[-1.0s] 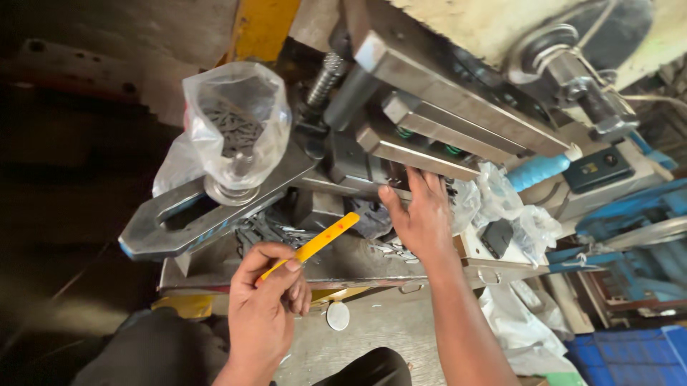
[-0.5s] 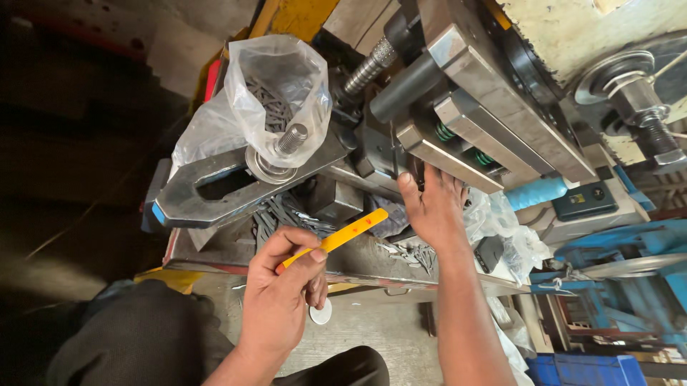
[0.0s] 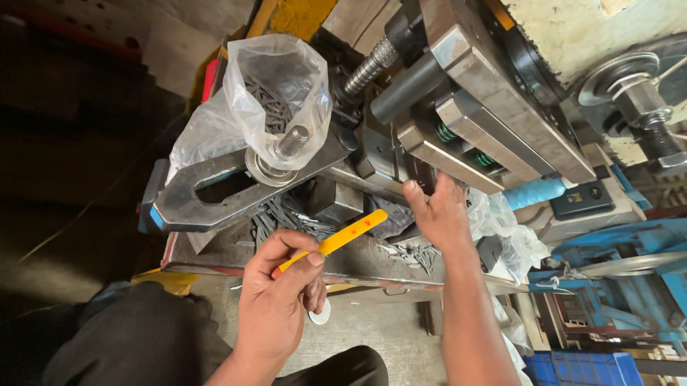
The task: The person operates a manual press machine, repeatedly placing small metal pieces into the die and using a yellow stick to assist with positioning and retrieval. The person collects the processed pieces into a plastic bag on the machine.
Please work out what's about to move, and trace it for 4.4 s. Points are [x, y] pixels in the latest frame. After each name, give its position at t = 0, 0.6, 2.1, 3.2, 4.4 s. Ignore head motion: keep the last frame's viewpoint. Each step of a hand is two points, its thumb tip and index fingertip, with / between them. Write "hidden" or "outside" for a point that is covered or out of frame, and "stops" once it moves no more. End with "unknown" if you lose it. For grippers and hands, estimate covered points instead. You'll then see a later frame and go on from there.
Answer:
yellow stick: [331, 242] [336, 248] [317, 254] [309, 263] [328, 243]
left hand: [314, 259]/[312, 254] [319, 262]/[318, 257] [299, 270]/[297, 268] [284, 280]/[279, 277] [299, 264]/[298, 264]
right hand: [406, 184]/[433, 157] [389, 197]/[438, 162] [413, 196]/[441, 164] [368, 262]/[371, 272] [361, 280]/[367, 283]

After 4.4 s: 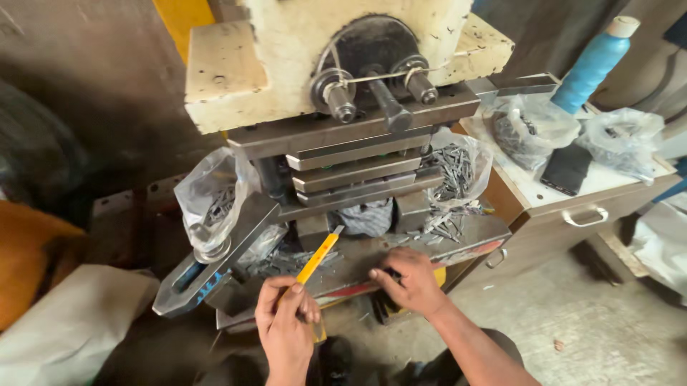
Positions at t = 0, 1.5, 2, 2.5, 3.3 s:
right hand: [372, 274]/[383, 273] [368, 197]/[390, 166] [452, 203]/[462, 200] [468, 171]/[469, 162] [434, 121]/[420, 136]

